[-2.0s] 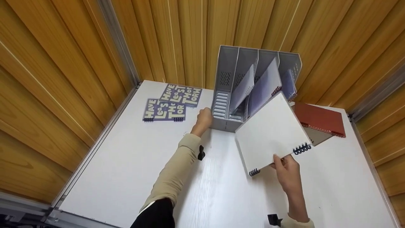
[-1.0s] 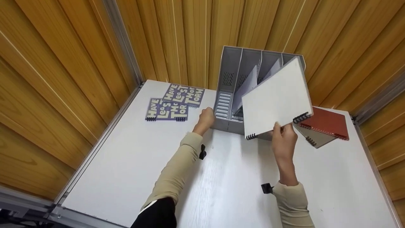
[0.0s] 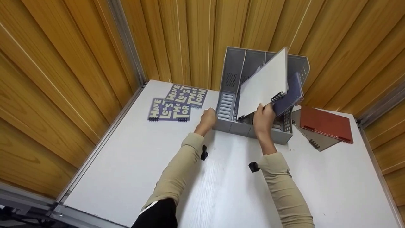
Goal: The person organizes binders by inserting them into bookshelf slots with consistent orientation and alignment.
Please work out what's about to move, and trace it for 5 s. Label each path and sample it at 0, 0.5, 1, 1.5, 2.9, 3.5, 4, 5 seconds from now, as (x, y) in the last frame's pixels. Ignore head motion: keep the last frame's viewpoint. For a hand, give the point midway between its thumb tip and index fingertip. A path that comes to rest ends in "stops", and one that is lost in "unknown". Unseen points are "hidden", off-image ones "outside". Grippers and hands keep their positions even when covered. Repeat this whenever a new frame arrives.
white notebook with black rings: (264, 85) (254, 85) (250, 87) stops
purple lettered notebook with black rings: (170, 110) (170, 110) (170, 110) (170, 110) (170, 110) (170, 109) (171, 111) (180, 126)
left hand: (217, 118) (218, 118) (218, 118) (218, 118) (218, 119) (188, 118) (176, 127) (175, 138)
right hand: (263, 107) (254, 103) (247, 107) (250, 106) (231, 130) (223, 150) (217, 152) (204, 147)

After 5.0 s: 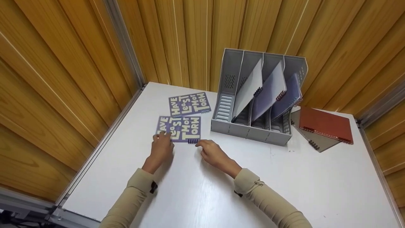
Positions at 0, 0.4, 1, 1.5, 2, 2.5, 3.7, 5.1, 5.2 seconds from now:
purple lettered notebook with black rings: (178, 129) (179, 129) (182, 130) (182, 133) (182, 133) (185, 125) (206, 115) (231, 113) (233, 112)
left hand: (174, 140) (165, 141) (164, 140) (163, 142) (166, 141) (182, 132) (215, 122) (213, 116) (216, 115)
right hand: (203, 149) (201, 146) (202, 146) (205, 147) (206, 148) (207, 147) (218, 144) (238, 136) (240, 135)

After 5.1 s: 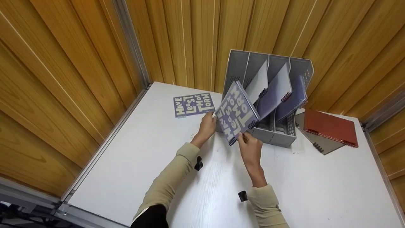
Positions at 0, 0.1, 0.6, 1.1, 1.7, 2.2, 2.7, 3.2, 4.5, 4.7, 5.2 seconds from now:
purple lettered notebook with black rings: (237, 113) (239, 112) (245, 108) (249, 101) (246, 95) (246, 95) (242, 92) (238, 91) (234, 92) (233, 91) (234, 89)
right hand: (243, 136) (244, 136) (250, 133) (252, 128) (248, 119) (246, 116) (243, 114) (239, 112) (232, 111) (233, 109) (234, 104)

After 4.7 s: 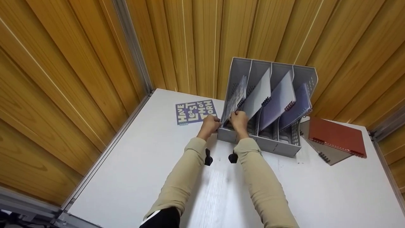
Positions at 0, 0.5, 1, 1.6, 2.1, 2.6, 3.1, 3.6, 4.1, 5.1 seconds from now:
purple lettered notebook with black rings: (235, 99) (236, 95) (234, 98) (250, 96) stops
purple lettered notebook with light blue rings: (196, 111) (196, 111) (196, 111) (196, 111) (196, 111) (196, 111) (196, 111) (193, 117) (191, 120) (191, 125)
left hand: (225, 126) (225, 125) (225, 126) (225, 126) (226, 126) (223, 126) (193, 127) (190, 132) (188, 136) (188, 137)
right hand: (235, 117) (237, 112) (239, 112) (238, 139) (229, 156) (229, 158) (230, 158) (229, 159) (227, 158) (213, 145)

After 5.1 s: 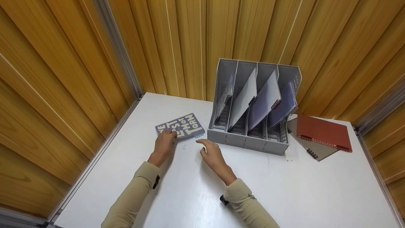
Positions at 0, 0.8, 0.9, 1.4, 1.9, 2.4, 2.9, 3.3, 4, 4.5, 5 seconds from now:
purple lettered notebook with light blue rings: (180, 128) (181, 129) (181, 129) (179, 131) (176, 129) (193, 121) (209, 111) (226, 105) (242, 104) (232, 99) (222, 101)
left hand: (178, 140) (181, 142) (182, 142) (192, 141) (198, 136) (205, 135) (203, 136) (205, 132) (212, 130) stops
right hand: (203, 147) (191, 142) (191, 142) (195, 141) (198, 135) (209, 130) (221, 125) (234, 126) (243, 126) (236, 119) (220, 120)

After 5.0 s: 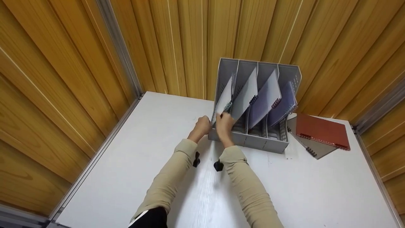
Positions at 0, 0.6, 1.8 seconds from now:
purple lettered notebook with light blue rings: (223, 100) (214, 106) hidden

